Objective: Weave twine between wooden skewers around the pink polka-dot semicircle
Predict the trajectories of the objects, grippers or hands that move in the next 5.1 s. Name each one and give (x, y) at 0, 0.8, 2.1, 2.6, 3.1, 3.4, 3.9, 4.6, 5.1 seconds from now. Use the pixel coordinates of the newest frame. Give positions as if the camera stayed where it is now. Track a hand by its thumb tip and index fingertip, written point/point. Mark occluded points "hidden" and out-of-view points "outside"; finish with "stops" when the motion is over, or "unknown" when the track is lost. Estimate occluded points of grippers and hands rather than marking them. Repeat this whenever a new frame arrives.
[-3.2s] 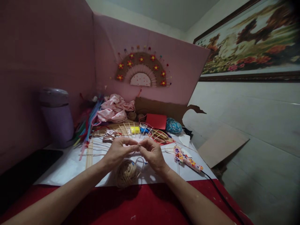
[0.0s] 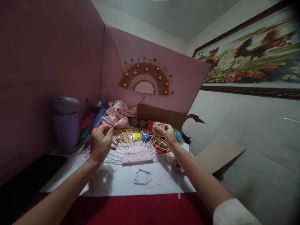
ball of beige twine: (157, 128) (141, 123) stops
pink polka-dot semicircle with skewers: (137, 156) (137, 156) (136, 151) (151, 152) (214, 137) (175, 129) (167, 140) (164, 143) (162, 143)
right hand: (157, 126)/(160, 126) (144, 123)/(144, 121) (151, 153)/(151, 155) (154, 146)/(155, 148) (215, 128)/(214, 129) (181, 134)/(179, 123) (169, 145)/(166, 135) (165, 146)/(164, 137) (164, 147)/(162, 138)

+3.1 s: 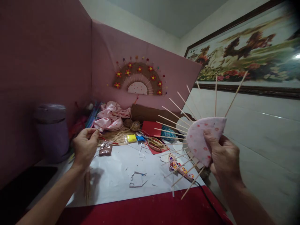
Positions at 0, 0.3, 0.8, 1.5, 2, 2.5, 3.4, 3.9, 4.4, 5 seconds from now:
pink polka-dot semicircle with skewers: (204, 139) (168, 133) (161, 142) (158, 144) (156, 144) (150, 144) (142, 150) (139, 151) (138, 150) (145, 135)
left hand: (101, 130)/(100, 131) (114, 136)/(112, 137) (113, 136)/(113, 141) (115, 137)/(113, 139) (115, 136)/(112, 138) (120, 144)/(120, 143) (129, 160)/(138, 155) (127, 161)/(135, 158) (126, 159)/(137, 155) (130, 138)/(138, 133)
right hand: (205, 131)/(204, 132) (173, 138)/(172, 127) (163, 147)/(160, 138) (159, 148)/(158, 140) (158, 149)/(156, 141) (154, 149)/(152, 140) (147, 154)/(144, 146) (143, 156)/(140, 148) (142, 154)/(140, 147) (146, 138)/(146, 132)

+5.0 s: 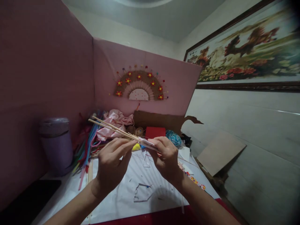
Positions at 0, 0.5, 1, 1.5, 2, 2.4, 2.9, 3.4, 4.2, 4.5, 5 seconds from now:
pink polka-dot semicircle with skewers: (147, 144) (146, 134) (144, 133) (146, 132) (144, 134) (139, 125) (137, 131) (143, 141) (149, 135) (148, 144) (152, 151)
cut length of twine: hidden (131, 161) (133, 160) (140, 165) (138, 166) (136, 164) (132, 165) (130, 168) hidden hidden hidden
left hand: (131, 149)/(139, 144) (137, 142)/(138, 137) (139, 138)/(139, 137) (141, 141)/(140, 139) (142, 140)/(140, 139) (136, 128)/(135, 129) (129, 121)/(126, 126) (138, 129)/(135, 134) (153, 120)/(154, 124) (152, 128)/(152, 122) (148, 144)/(159, 141)
right hand: (148, 148)/(148, 141) (150, 140)/(149, 132) (146, 140)/(146, 130) (144, 139)/(147, 129) (143, 141)/(143, 130) (137, 139)/(140, 126) (155, 133)/(153, 125) (157, 133)/(155, 129) (156, 121)/(156, 124) (159, 128)/(158, 131) (161, 135)/(159, 140)

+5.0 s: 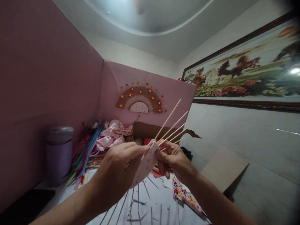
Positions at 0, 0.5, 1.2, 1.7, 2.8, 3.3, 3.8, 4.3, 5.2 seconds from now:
pink polka-dot semicircle with skewers: (147, 162) (151, 160) (154, 154) (152, 150) (151, 150) (150, 154) (146, 153) (147, 147) (146, 150)
cut length of twine: hidden (153, 146) (151, 147) (147, 145) (145, 146) (143, 151) (134, 157) (134, 155) (128, 179)
left hand: (144, 155)/(153, 153) (139, 165)/(148, 162) (133, 169)/(142, 166) (127, 167)/(137, 165) (125, 164)/(126, 172) (131, 165)/(118, 176) (130, 168)/(129, 164) (137, 152)/(135, 163) (140, 160)/(146, 157)
right hand: (155, 148)/(154, 152) (164, 144)/(162, 148) (168, 137)/(169, 143) (166, 136)/(168, 142) (166, 136)/(167, 141) (164, 139)/(166, 145) (161, 136)/(163, 142) (156, 129)/(159, 134) (148, 130)/(153, 134)

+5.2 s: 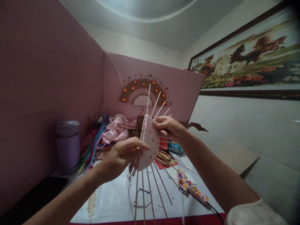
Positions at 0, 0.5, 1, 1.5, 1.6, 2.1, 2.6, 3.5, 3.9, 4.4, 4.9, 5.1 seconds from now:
pink polka-dot semicircle with skewers: (150, 142) (148, 144) (141, 129) (132, 124) (134, 127) (131, 130) (131, 132) (131, 131) (131, 132) (132, 130) (130, 127) (129, 126)
cut length of twine: (133, 170) (134, 178) (135, 169) (140, 154) (143, 156) (140, 165) (139, 164) (142, 141) (142, 141) (143, 141) (142, 155) (143, 154)
left hand: (144, 152)/(150, 149) (146, 158)/(153, 160) (146, 141)/(145, 142) (141, 125)/(140, 127) (144, 128)/(142, 130) (142, 132)/(139, 134) (141, 133)/(139, 135) (141, 133)/(140, 135) (142, 134)/(141, 135) (144, 134)/(143, 135) (147, 136)/(143, 133) (145, 134)/(142, 132)
right hand: (152, 123)/(157, 126) (148, 126)/(154, 129) (157, 111)/(155, 110) (158, 162)/(158, 155) (150, 153)/(150, 145) (144, 140)/(142, 144) (146, 142)/(146, 145) (148, 143)/(147, 140) (144, 145)/(143, 142) (148, 143)/(147, 141) (149, 141)/(148, 139) (151, 140)/(150, 139)

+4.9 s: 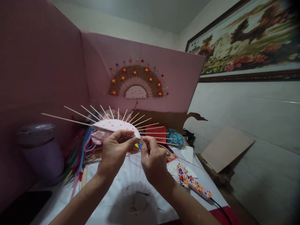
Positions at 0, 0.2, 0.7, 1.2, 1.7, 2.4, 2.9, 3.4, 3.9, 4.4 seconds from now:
pink polka-dot semicircle with skewers: (117, 127) (115, 126) (116, 126) (119, 127) (123, 126) (122, 129) (119, 129) (116, 129) stops
cut length of twine: (134, 161) (135, 161) (134, 166) (135, 168) (135, 171) (132, 171) (132, 172) (134, 168) (131, 170) (132, 170)
left hand: (139, 138)/(134, 133) (136, 135)/(132, 132) (135, 134)/(130, 130) (137, 136)/(133, 133) (143, 141)/(136, 133) (138, 144)/(137, 147) (135, 137)/(134, 142) (130, 135)/(127, 139) (131, 135)/(127, 140) (131, 135)/(131, 139)
right hand: (143, 142)/(141, 139) (144, 141)/(143, 140) (139, 139)/(136, 144) (146, 137)/(146, 151) (146, 138)/(149, 147) (141, 140)/(145, 149) (140, 142)/(141, 151) (137, 145)/(135, 146) (138, 143)/(138, 146) (139, 142)/(138, 145)

